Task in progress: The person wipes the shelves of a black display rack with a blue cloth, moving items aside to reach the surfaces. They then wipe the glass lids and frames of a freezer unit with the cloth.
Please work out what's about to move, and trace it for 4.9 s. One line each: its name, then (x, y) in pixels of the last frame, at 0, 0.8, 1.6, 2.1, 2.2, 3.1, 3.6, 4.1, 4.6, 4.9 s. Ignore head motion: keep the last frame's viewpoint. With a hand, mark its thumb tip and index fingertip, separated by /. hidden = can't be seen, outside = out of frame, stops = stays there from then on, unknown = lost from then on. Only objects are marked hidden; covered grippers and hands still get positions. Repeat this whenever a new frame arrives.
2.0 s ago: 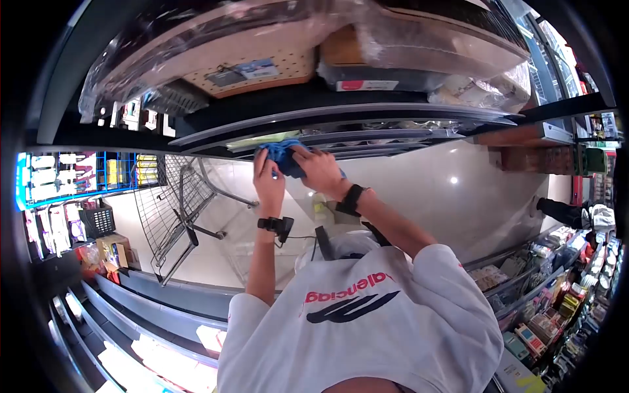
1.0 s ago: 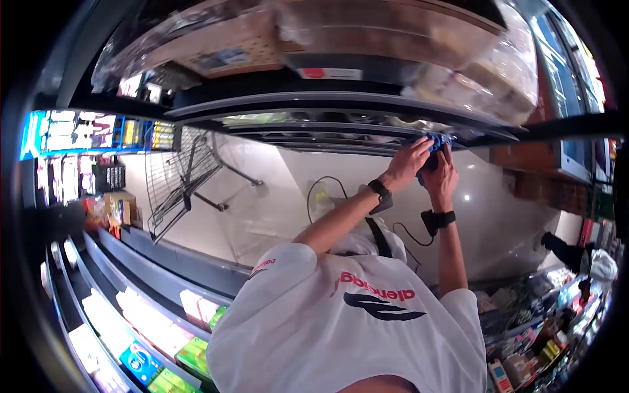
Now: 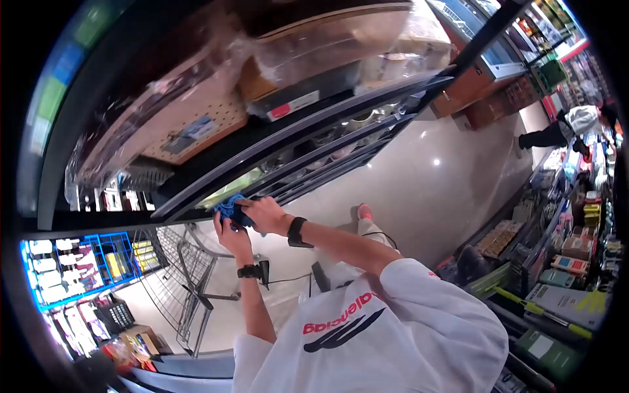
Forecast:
blue cloth: (233, 210) (418, 122) (352, 204) (255, 224) (252, 220) (280, 198) (373, 151) (348, 163) (258, 212) (256, 214)
left hand: (234, 223)/(233, 221) (415, 130)/(416, 127) (346, 218)/(347, 211) (252, 222)/(258, 217) (246, 219)/(251, 214) (279, 186)/(287, 183) (374, 141)/(385, 144) (346, 154)/(353, 160) (256, 206)/(258, 206) (255, 206)/(255, 208)
right hand: (254, 222)/(248, 213) (419, 133)/(421, 125) (347, 192)/(338, 188) (288, 231)/(287, 222) (299, 237)/(297, 232) (380, 215)/(377, 218) (416, 209)/(411, 211) (426, 205)/(421, 208) (385, 217)/(380, 219) (362, 230)/(357, 232)

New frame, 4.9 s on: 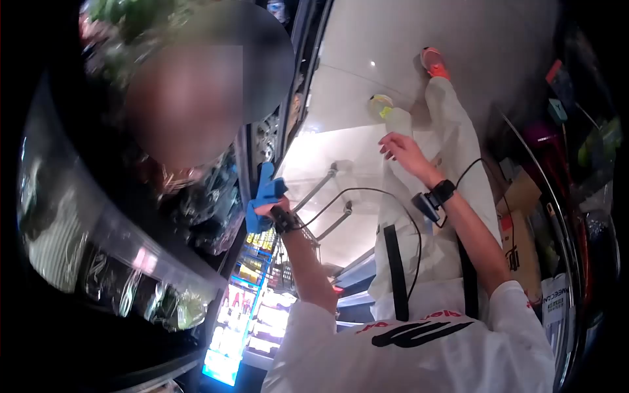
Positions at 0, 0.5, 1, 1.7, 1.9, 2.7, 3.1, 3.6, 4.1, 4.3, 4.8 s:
blue cloth: (263, 197) (301, 174) (287, 147) (317, 15) (315, 8) (305, 53) (289, 140) (287, 142) outside outside (337, 12)
left hand: (252, 198)/(259, 189) (284, 189)/(291, 178) (283, 143)/(285, 132) (336, 8)/(335, 1) outside (293, 47)/(304, 38) (281, 137)/(288, 129) (293, 134)/(291, 137) outside outside (334, 4)/outside
right hand: (385, 141)/(381, 146) (398, 143)/(395, 149) (401, 144)/(396, 149) (428, 118)/(418, 121) (439, 106)/(429, 108) (419, 133)/(413, 138) (400, 153)/(395, 156) (396, 148)/(392, 154) (417, 95)/(409, 103) (424, 93)/(415, 100) (415, 94)/(404, 100)

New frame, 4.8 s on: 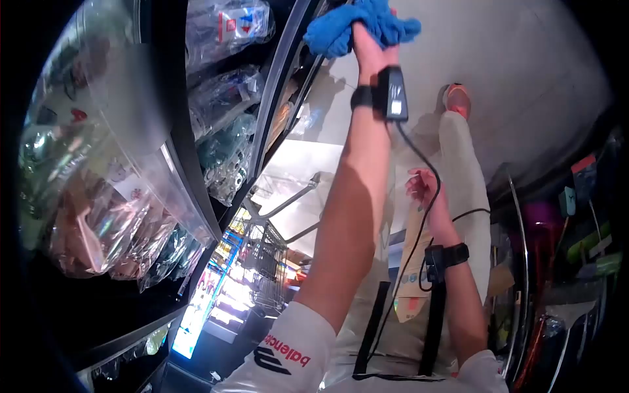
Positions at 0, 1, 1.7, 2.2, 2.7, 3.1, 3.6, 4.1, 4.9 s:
blue cloth: (359, 26) (297, 123) (338, 79) (371, 1) (465, 137) outside hidden hidden hidden
left hand: (357, 13)/(374, 6) (305, 119)/(309, 113) (333, 74)/(344, 75) outside (425, 132)/(449, 126) outside unknown
right hand: (426, 172)/(411, 173) (397, 195)/(385, 196) (437, 185)/(420, 186) (470, 169)/(453, 171) (563, 169)/(551, 193) unknown

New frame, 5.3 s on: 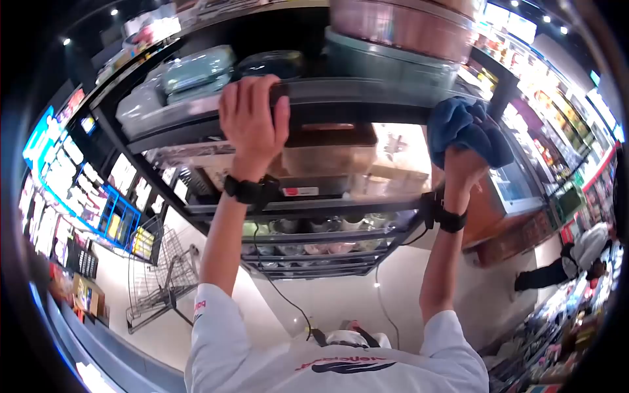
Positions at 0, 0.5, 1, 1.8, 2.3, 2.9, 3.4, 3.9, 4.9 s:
blue cloth: (468, 133) (390, 142) (349, 143) (211, 136) (136, 151) (98, 140) (168, 213) (195, 235) (216, 251)
left hand: (282, 96)/(276, 79) (195, 115)/(197, 102) (169, 110)/(170, 109) (233, 139)/(195, 115) (126, 159)/(112, 152) (113, 133)/(111, 131) (174, 215)/(173, 216) (193, 228)/(195, 230) (215, 246)/(223, 249)
right hand: (447, 127)/(460, 116) (397, 131)/(395, 106) (366, 123)/(359, 103) (228, 160)/(193, 105) (313, 115)/(300, 72) (311, 115)/(301, 74) (315, 110)/(298, 78) (312, 118)/(309, 76) (329, 102)/(324, 69)

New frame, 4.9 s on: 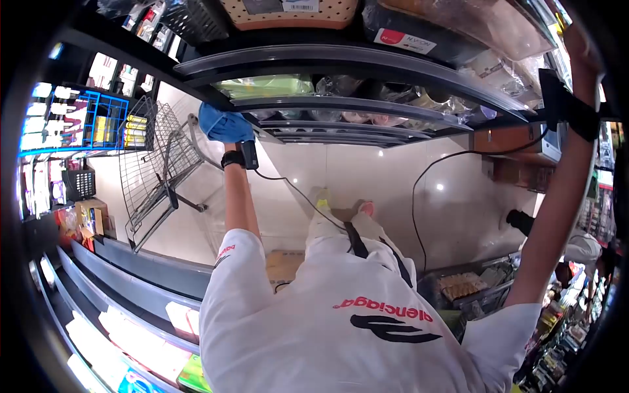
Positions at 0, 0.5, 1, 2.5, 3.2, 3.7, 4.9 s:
blue cloth: (225, 124) (245, 113) (280, 156) (222, 134) (204, 34) (345, 25) (281, 78)
left hand: (224, 116)/(234, 118) (225, 106)/(243, 101) (258, 145)/(270, 139) (172, 159)/(196, 115) (219, 56)/(204, 47) (356, 53)/(347, 26) (283, 100)/(249, 74)

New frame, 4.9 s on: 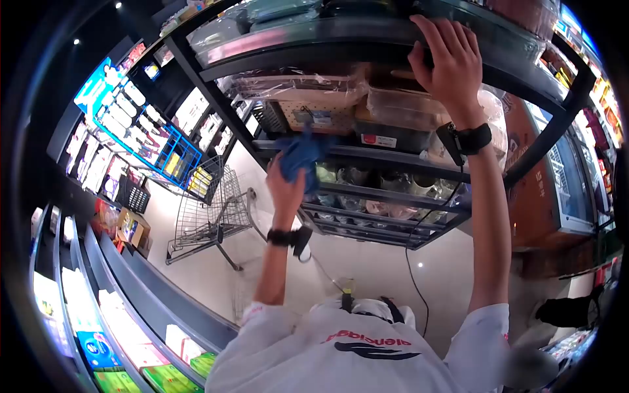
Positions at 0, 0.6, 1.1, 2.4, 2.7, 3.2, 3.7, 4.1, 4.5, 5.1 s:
blue cloth: (303, 157) (297, 172) (441, 192) (543, 178) (539, 174) (539, 169) (529, 170) (533, 110) (512, 91) (522, 47)
left hand: (302, 169)/(288, 152) (294, 159)/(277, 158) (446, 188)/(428, 175) (527, 193)/(526, 162) (534, 194)/(524, 156) (522, 180)/(509, 164) (538, 164)/(526, 157) (517, 160)/(513, 166) (517, 163)/(513, 171) (513, 166)/(517, 181)
right hand: (422, 39)/(415, 17) (421, 43)/(417, 17) (454, 120)/(453, 91) (532, 188)/(532, 175) (536, 175)/(536, 162) (537, 173)/(538, 153) (528, 174)/(525, 156) (531, 110)/(528, 106) (508, 73)/(507, 77) (516, 40)/(515, 28)

